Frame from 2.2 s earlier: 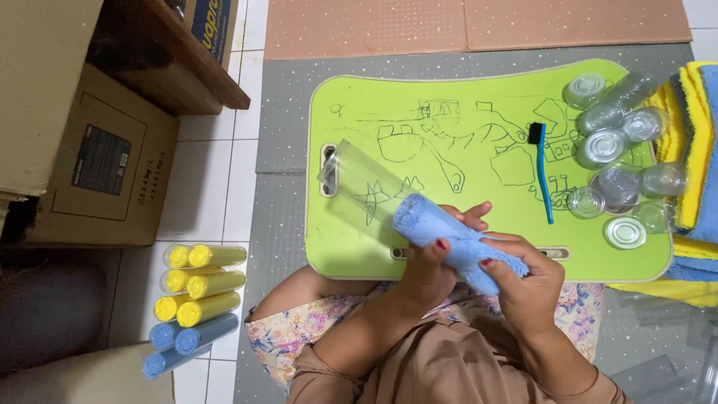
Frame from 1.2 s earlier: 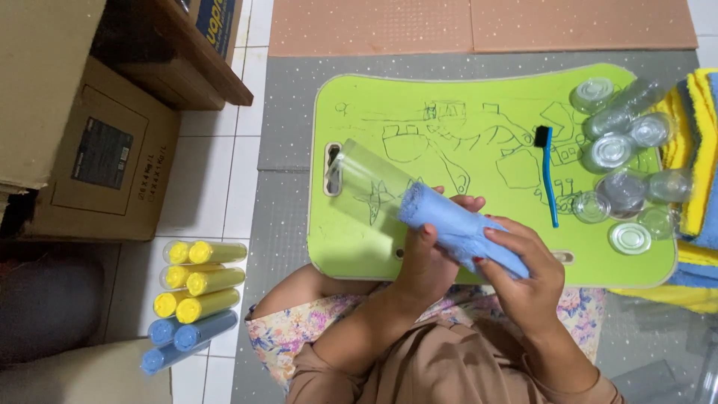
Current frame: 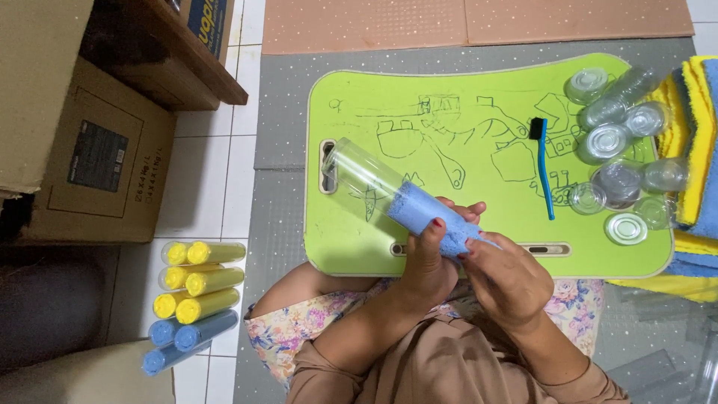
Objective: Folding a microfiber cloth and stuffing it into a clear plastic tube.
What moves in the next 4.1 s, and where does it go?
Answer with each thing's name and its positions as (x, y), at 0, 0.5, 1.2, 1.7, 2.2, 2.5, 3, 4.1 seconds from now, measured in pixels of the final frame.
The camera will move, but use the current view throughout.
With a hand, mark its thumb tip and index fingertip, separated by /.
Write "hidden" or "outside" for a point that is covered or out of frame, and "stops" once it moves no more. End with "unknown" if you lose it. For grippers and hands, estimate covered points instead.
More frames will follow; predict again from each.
clear plastic tube: (395, 194) (400, 198) (389, 193) (391, 192) (392, 193) (400, 201) (403, 196) (393, 214)
left hand: (437, 221)/(450, 205) (450, 229)/(463, 214) (436, 228)/(452, 209) (429, 213)/(443, 201) (422, 216)/(445, 202) (437, 231)/(457, 211) (433, 230)/(444, 190) (445, 235)/(452, 217)
right hand: (463, 251)/(467, 257) (464, 245)/(471, 254) (482, 267)/(499, 234) (470, 249)/(463, 244) (468, 252)/(466, 247) (478, 252)/(489, 247) (466, 256)/(486, 260) (470, 253)/(476, 251)

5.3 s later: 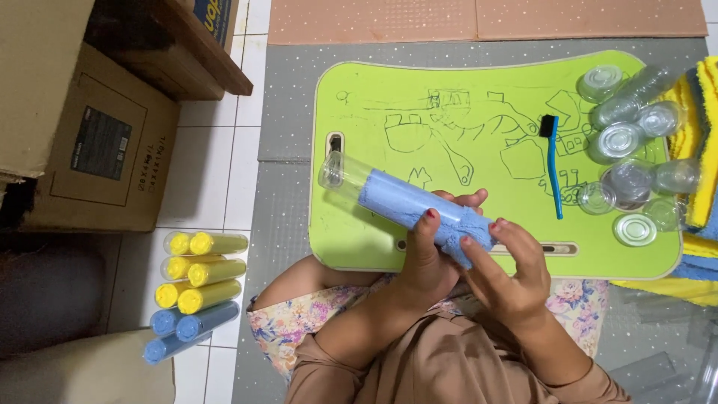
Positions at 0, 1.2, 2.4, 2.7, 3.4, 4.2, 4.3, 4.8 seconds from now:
rolled blue microfiber cloth: (426, 213) (428, 213) (427, 206) (436, 207) (420, 204) (417, 200) (418, 203) (448, 204)
clear plastic tube: (395, 199) (409, 201) (418, 198) (428, 200) (409, 195) (414, 198) (417, 201) (446, 201)
left hand: (429, 211)/(448, 201) (451, 226)/(469, 214) (450, 220)/(473, 217) (446, 234)/(489, 218) (409, 190)/(413, 175) (430, 206)/(436, 199) (435, 210)/(440, 203) (433, 204)/(461, 196)
right hand: (464, 248)/(461, 244) (477, 247)/(509, 245) (472, 243)/(471, 256) (485, 255)/(486, 258) (445, 251)/(465, 235) (450, 241)/(454, 242) (456, 246)/(454, 246) (512, 267)/(509, 262)

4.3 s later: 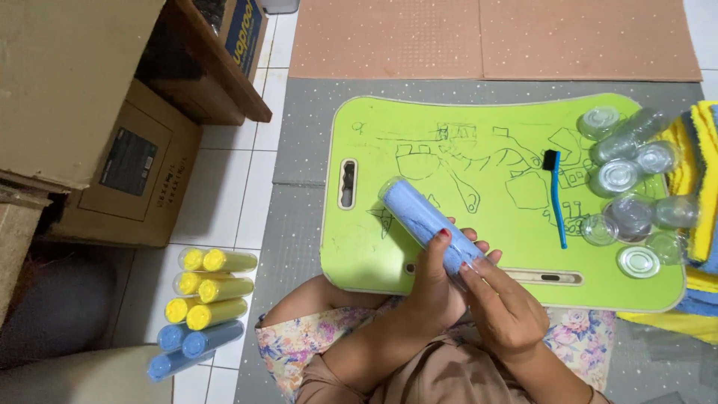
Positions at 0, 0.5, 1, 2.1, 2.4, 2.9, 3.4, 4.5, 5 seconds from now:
rolled blue microfiber cloth: (431, 226) (460, 228) (479, 237) (550, 237) (494, 273) (495, 275) (497, 234) (513, 271) (535, 191)
clear plastic tube: (429, 223) (457, 225) (470, 231) (542, 232) (479, 255) (473, 252) (485, 229) (498, 268) (524, 196)
left hand: (446, 233)/(451, 227) (444, 227)/(471, 221) (462, 232)/(486, 228) (509, 291)/(496, 242) (511, 273)/(500, 252) (515, 271)/(513, 250) (510, 260)/(499, 209) (524, 285)/(519, 252) (555, 223)/(527, 169)
right hand: (467, 268)/(465, 268) (522, 291)/(519, 285) (518, 287)/(518, 279) (591, 259)/(594, 260) (510, 282)/(515, 279) (507, 295)/(501, 283) (499, 256)/(505, 251) (499, 296)/(518, 273) (659, 261)/(663, 247)

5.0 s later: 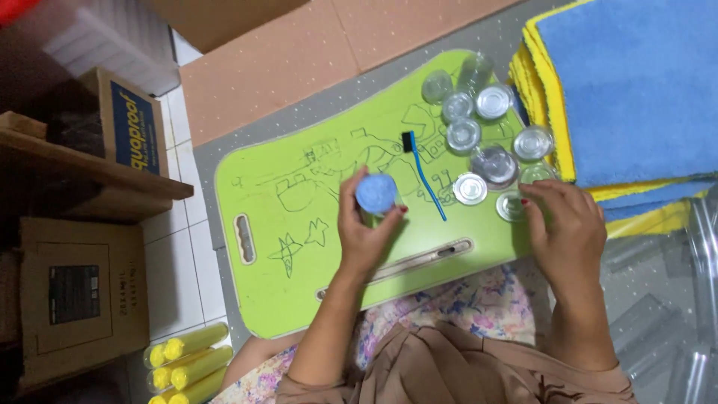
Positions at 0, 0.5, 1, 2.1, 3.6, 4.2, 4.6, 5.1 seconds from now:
rolled blue microfiber cloth: (377, 195) (379, 190) (379, 190) (379, 190) (371, 179) (381, 187) stops
clear round plastic lid: (513, 206) (513, 206) (522, 209) (458, 248) (367, 178) (373, 185) stops
left hand: (412, 214)/(368, 175) (459, 269)/(444, 257) (509, 238)/(499, 200) (431, 265)/(425, 243) (397, 193)/(378, 170) (416, 206)/(386, 172) (406, 206)/(383, 170) (404, 210)/(384, 167)
right hand: (529, 204)/(524, 190) (521, 221)/(520, 220) (531, 228)/(530, 223) (443, 273)/(456, 221) (358, 204)/(347, 180) (386, 208)/(371, 184) (374, 204)/(359, 188) (375, 202)/(358, 181)

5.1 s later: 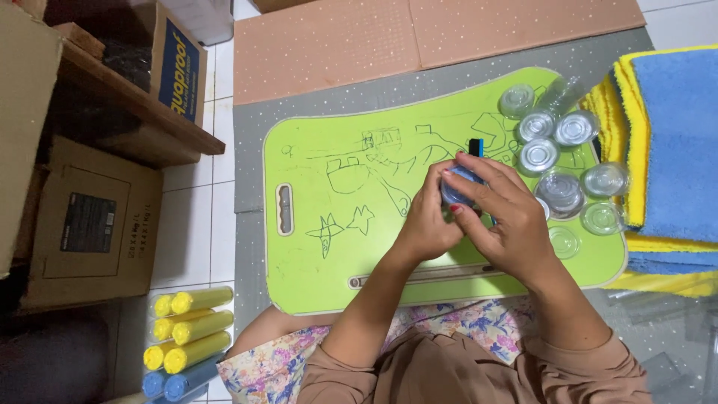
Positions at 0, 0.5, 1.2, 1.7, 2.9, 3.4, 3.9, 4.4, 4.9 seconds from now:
rolled blue microfiber cloth: (458, 187) (455, 189) (454, 186) (454, 189) (456, 198) (449, 200) (446, 204) (451, 201) (452, 202)
clear plastic tube: (455, 198) (453, 201) (450, 200) (448, 203) (451, 211) stops
clear round plastic lid: (459, 185) (456, 186) (455, 184) (457, 184) (457, 192) (450, 194) (446, 198) (452, 192) (452, 196)
left hand: (472, 216)/(460, 168) (447, 206)/(463, 164) (444, 205)/(464, 158) (437, 196)/(457, 155) (444, 183)/(446, 175) (436, 187)/(431, 181) (431, 183)/(435, 178) (423, 198)/(422, 184) (432, 181)/(449, 170)
right hand: (456, 202)/(445, 176) (471, 211)/(456, 185) (448, 206)/(433, 182) (454, 208)/(451, 198) (463, 209)/(468, 181) (448, 216)/(458, 182) (465, 194)/(454, 177) (471, 213)/(467, 185) (456, 218)/(473, 182)

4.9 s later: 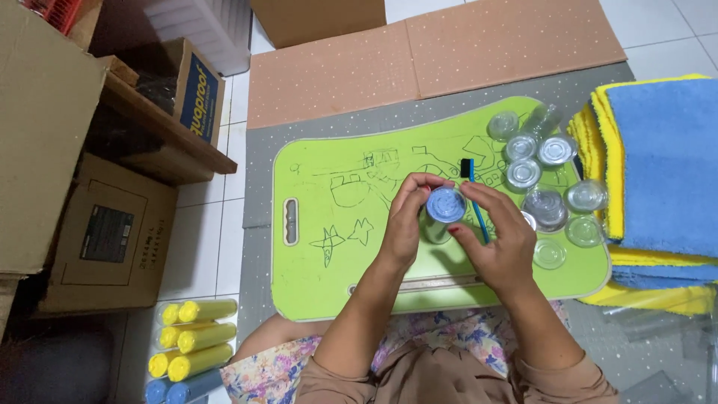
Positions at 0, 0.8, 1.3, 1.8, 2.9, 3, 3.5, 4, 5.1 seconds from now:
rolled blue microfiber cloth: (444, 209) (443, 208) (445, 197) (260, 299) outside outside outside outside hidden
clear plastic tube: (441, 217) (441, 215) (443, 203) (255, 296) outside outside outside outside hidden
clear round plastic lid: (445, 204) (444, 199) (448, 192) (276, 301) outside outside outside outside hidden
left hand: (427, 191)/(442, 181) (468, 247)/(424, 193) (457, 226)/(435, 183) (302, 296)/(222, 283) outside outside outside (256, 383)/(248, 351) (661, 288)/(665, 271)
right hand: (448, 223)/(463, 191) (483, 215)/(483, 190) (432, 214)/(437, 186) (272, 331)/(238, 288) outside outside outside (272, 341)/(259, 330) (636, 287)/(644, 274)

